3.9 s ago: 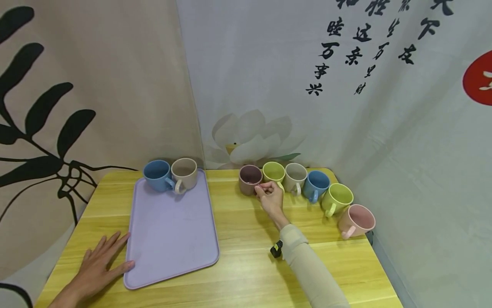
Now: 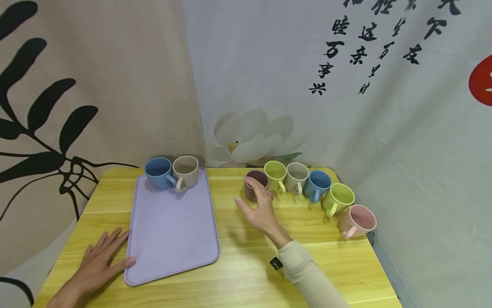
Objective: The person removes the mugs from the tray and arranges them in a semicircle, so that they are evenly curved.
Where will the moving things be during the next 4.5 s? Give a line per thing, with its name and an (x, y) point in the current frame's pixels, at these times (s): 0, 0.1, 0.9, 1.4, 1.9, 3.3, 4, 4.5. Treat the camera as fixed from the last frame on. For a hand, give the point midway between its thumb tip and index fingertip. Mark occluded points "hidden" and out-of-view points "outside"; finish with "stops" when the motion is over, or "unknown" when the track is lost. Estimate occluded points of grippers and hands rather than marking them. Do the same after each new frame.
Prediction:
beige mug: (186, 171) (186, 171) (186, 171) (186, 171) (186, 171) (186, 174) (189, 178) (192, 182)
right hand: (235, 188) (231, 188) (199, 190) (187, 188) (176, 188) (185, 185) (195, 185) (201, 187)

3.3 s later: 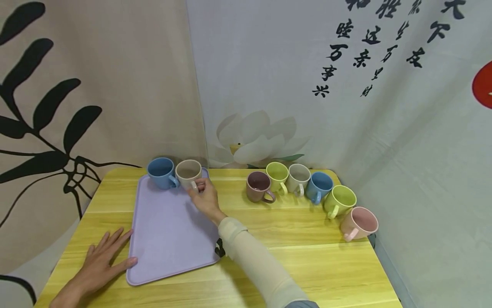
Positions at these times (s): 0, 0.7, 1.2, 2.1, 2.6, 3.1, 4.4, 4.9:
beige mug: (188, 175) (192, 179) (195, 182) (219, 195) (235, 199) (248, 206) stops
right hand: (188, 185) (197, 185) (203, 188) (229, 201) (246, 206) (259, 211) (265, 214) (261, 212)

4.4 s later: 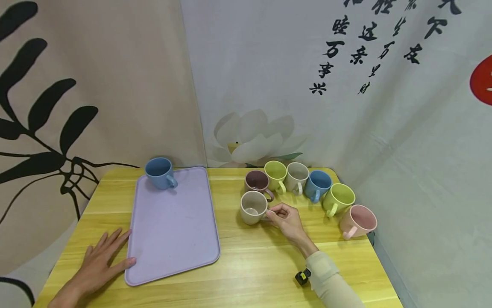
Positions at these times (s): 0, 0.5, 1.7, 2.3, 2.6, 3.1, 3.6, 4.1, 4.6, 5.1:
right hand: (263, 213) (259, 212) (265, 201) (242, 192) (221, 191) (196, 190) (181, 184) (170, 183) (166, 185) (163, 186)

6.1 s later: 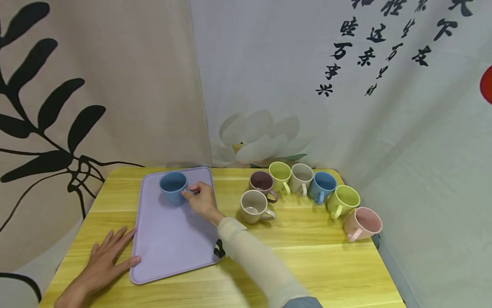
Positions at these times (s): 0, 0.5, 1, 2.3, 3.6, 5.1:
blue mug: (174, 188) (182, 192) (193, 199) (230, 221) (250, 231) hidden
right hand: (181, 191) (192, 197) (205, 205) (242, 226) (260, 234) unknown

